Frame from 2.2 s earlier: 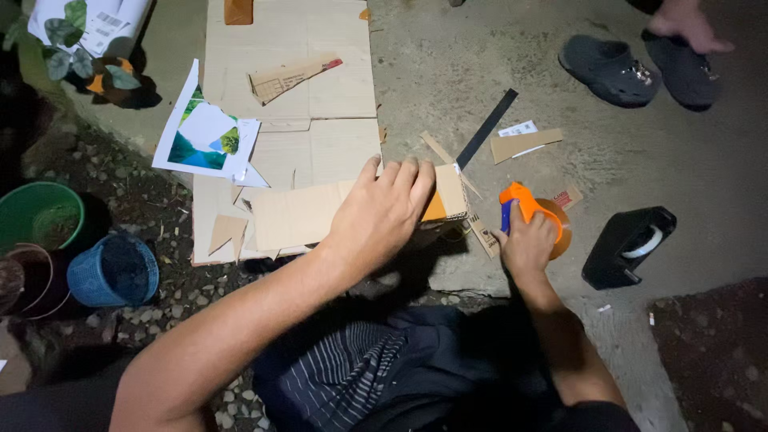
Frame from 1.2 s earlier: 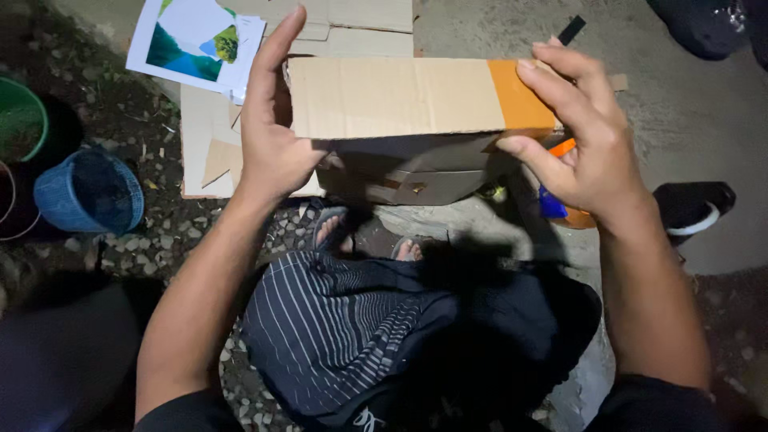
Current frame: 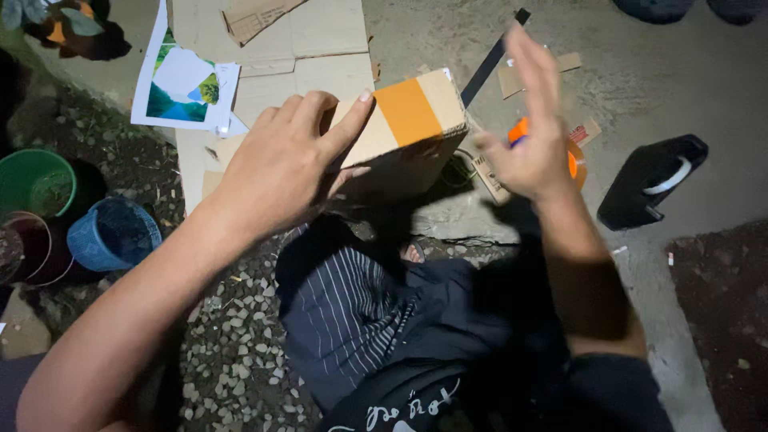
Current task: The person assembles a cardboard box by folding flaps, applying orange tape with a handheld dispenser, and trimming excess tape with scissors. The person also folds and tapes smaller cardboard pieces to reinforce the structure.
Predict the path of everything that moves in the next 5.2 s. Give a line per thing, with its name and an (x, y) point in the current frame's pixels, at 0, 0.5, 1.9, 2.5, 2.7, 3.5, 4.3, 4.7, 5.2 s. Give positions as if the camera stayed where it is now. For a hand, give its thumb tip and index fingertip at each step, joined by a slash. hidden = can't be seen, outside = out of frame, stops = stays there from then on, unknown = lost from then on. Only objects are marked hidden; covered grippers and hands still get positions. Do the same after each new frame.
cardboard box with orange tape: (378, 150) (379, 149) (361, 90) (465, 16) (407, 37) (355, 106) (246, 109) (262, 83) (333, 38)
yellow-handled scissors: (458, 168) (458, 168) (458, 168) (458, 168) (458, 168) (458, 168) (458, 168) (442, 145) (444, 142)
left hand: (356, 172)/(364, 95) (371, 198)/(369, 104) (309, 102)/outside (318, 99)/(361, 97) (285, 108)/(367, 75) (308, 121)/(371, 107) (331, 156)/(360, 149) (340, 129)/(359, 121) (307, 123)/(358, 106)
right hand: (469, 136)/(512, 46) (475, 194)/(501, 170) (441, 126)/(453, 63) unknown

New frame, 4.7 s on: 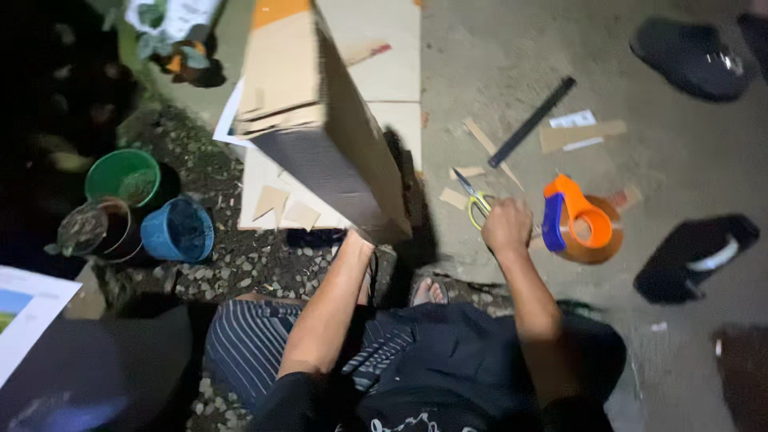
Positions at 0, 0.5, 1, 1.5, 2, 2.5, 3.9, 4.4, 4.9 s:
cardboard box with orange tape: (322, 126) (387, 96) (414, 133) (344, 316) (307, 354) (299, 345) (317, 330) (318, 332) (329, 328)
yellow-handled scissors: (474, 199) (478, 196) (506, 219) (410, 278) (441, 317) (482, 298) (507, 280) (523, 274) (515, 267)
left hand: (382, 172)/(400, 167) (353, 164)/(401, 154) (357, 177)/(402, 168) (336, 236)/(373, 225) (308, 228)/(343, 218) (300, 213)/(334, 206) (308, 174)/(336, 177) (300, 171)/(329, 169) (325, 191)/(314, 174)
right hand: (491, 212)/(490, 202) (479, 210)/(494, 212) (507, 241)/(500, 222) (413, 303)/(408, 280) (431, 340)/(434, 313) (463, 313)/(472, 290) (485, 305)/(492, 265) (502, 300)/(513, 254) (490, 297)/(513, 258)

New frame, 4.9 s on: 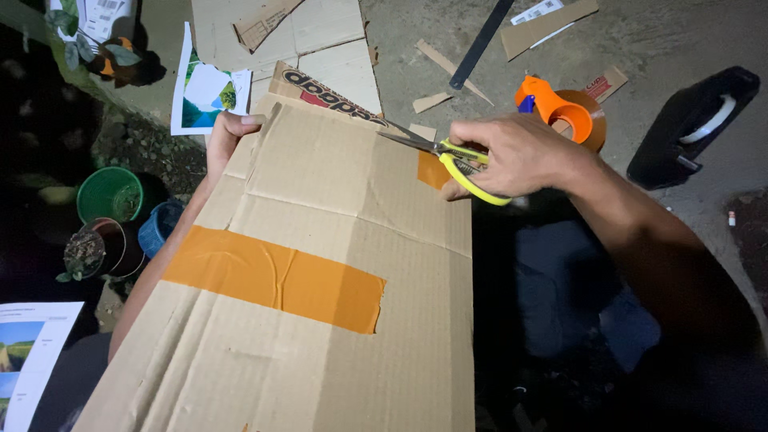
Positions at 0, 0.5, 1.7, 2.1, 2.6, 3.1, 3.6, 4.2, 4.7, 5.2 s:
cardboard box with orange tape: (312, 276) (318, 272) (325, 259) (322, 258) (322, 257) (321, 255) (321, 251) (324, 251) (317, 264) (359, 244)
yellow-handled scissors: (450, 156) (453, 148) (420, 129) (416, 127) (396, 114) (383, 108) (375, 98) (353, 67) (489, 249) (450, 244)
left hand: (267, 141)/(251, 127) (277, 136)/(260, 119) (263, 99)/(288, 108) (260, 96)/(291, 113) (260, 90)/(295, 106) (262, 84)/(298, 105) (261, 80)/(302, 99) (269, 86)/(308, 105) (267, 117)/(299, 121) (313, 125)/(339, 117)
right hand: (447, 201)/(467, 156) (454, 192)/(479, 151) (415, 172)/(460, 134) (409, 169)/(444, 133) (387, 154)/(424, 123) (377, 147)/(410, 112) (373, 135)/(408, 106) (351, 101)/(386, 82) (451, 279)/(473, 223) (407, 259)/(420, 213)

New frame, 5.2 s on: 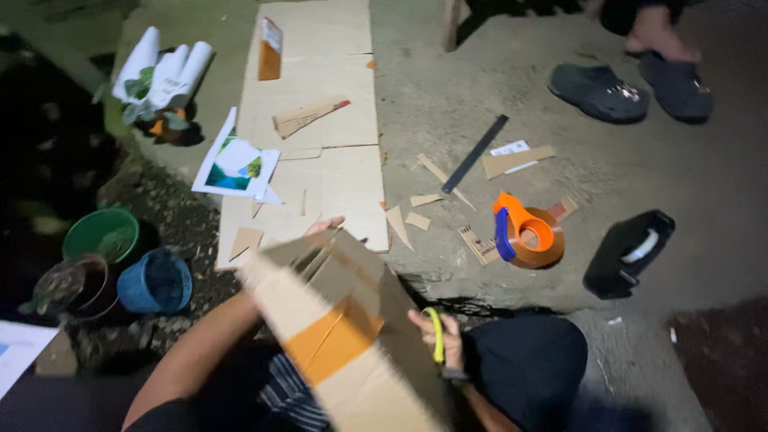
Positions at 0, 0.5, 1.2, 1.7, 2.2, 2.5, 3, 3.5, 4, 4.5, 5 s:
cardboard box with orange tape: (354, 330) (495, 168) (381, 248) (374, 241) (377, 235) (386, 241) (398, 234) (417, 206) (387, 200) (378, 183) (381, 186)
yellow-handled scissors: (439, 342) (494, 313) (457, 321) (433, 326) (486, 334) (457, 231) (444, 217) hidden hidden hidden hidden
left hand: (334, 217)/(354, 214) (331, 169)/(326, 133) (355, 189)/(319, 151) (352, 184)/(331, 147) (364, 173)/(347, 142) (370, 159)/(360, 139) (373, 150)/(366, 133) (360, 116)/(381, 109) (340, 152)/(334, 127) (356, 175)/(332, 141) (352, 173)/(341, 138)
right hand: (397, 351)/(415, 308) (492, 279)/(494, 246) (445, 291)/(407, 278) (431, 290)/(394, 283) (472, 322)/(470, 338) (453, 237)/(461, 233) (461, 228)/(456, 204) (441, 269)/(455, 215) (406, 249)/(412, 186) (394, 208)/(392, 160) (393, 204)/(392, 158)

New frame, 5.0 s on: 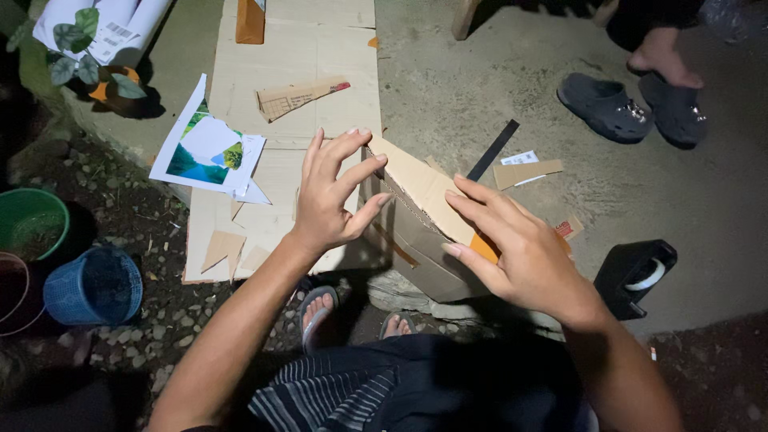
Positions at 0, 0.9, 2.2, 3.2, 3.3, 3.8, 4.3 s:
cardboard box with orange tape: (430, 222) (424, 220) (425, 225) (435, 230) (436, 231) (429, 234) (384, 252)
left hand: (386, 197)/(381, 157) (390, 217)/(385, 169) (414, 255)/(416, 209) (421, 259)/(429, 215) (421, 260)/(428, 215) (406, 245)/(406, 210) (356, 202)/(313, 160)
right hand: (451, 250)/(452, 194) (454, 254)/(453, 197) (466, 236)/(447, 202) (466, 236)/(451, 201) (464, 237)/(450, 201) (460, 245)/(446, 210) (425, 293)/(414, 253)

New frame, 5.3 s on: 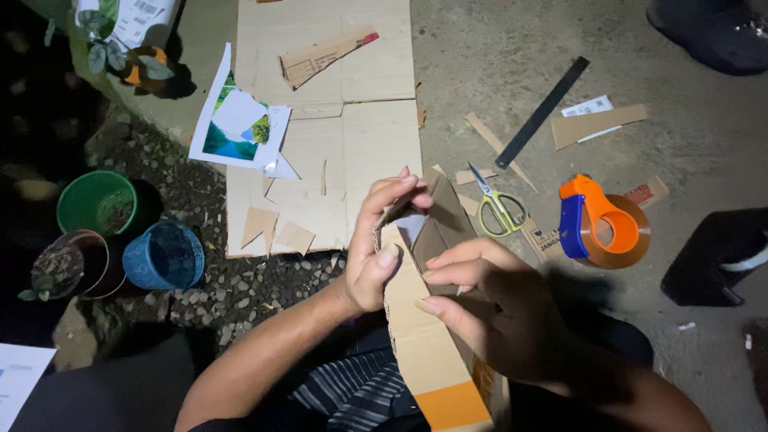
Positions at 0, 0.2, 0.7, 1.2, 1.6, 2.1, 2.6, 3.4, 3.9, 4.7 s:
cardboard box with orange tape: (434, 318) (451, 319) (458, 288) (466, 204) (483, 200) (463, 217) (466, 220) (468, 217) (496, 216) (509, 221)
left hand: (396, 249)/(410, 179) (421, 246)/(422, 178) (470, 179)/(441, 146) (506, 161)/(471, 108) (501, 208)/(487, 106) (460, 231)/(497, 125) (471, 204)/(494, 145) (468, 202)/(499, 148) (493, 241)/(502, 164) (493, 256)/(543, 173)
right hand: (429, 305)/(436, 277) (445, 303)/(457, 275) (513, 359)/(547, 266) (442, 288)/(482, 253) (436, 281)/(475, 254) (425, 282)/(454, 256) (508, 214)/(508, 202) (507, 218)/(531, 206) (519, 223)/(542, 214) (533, 235)/(557, 226)

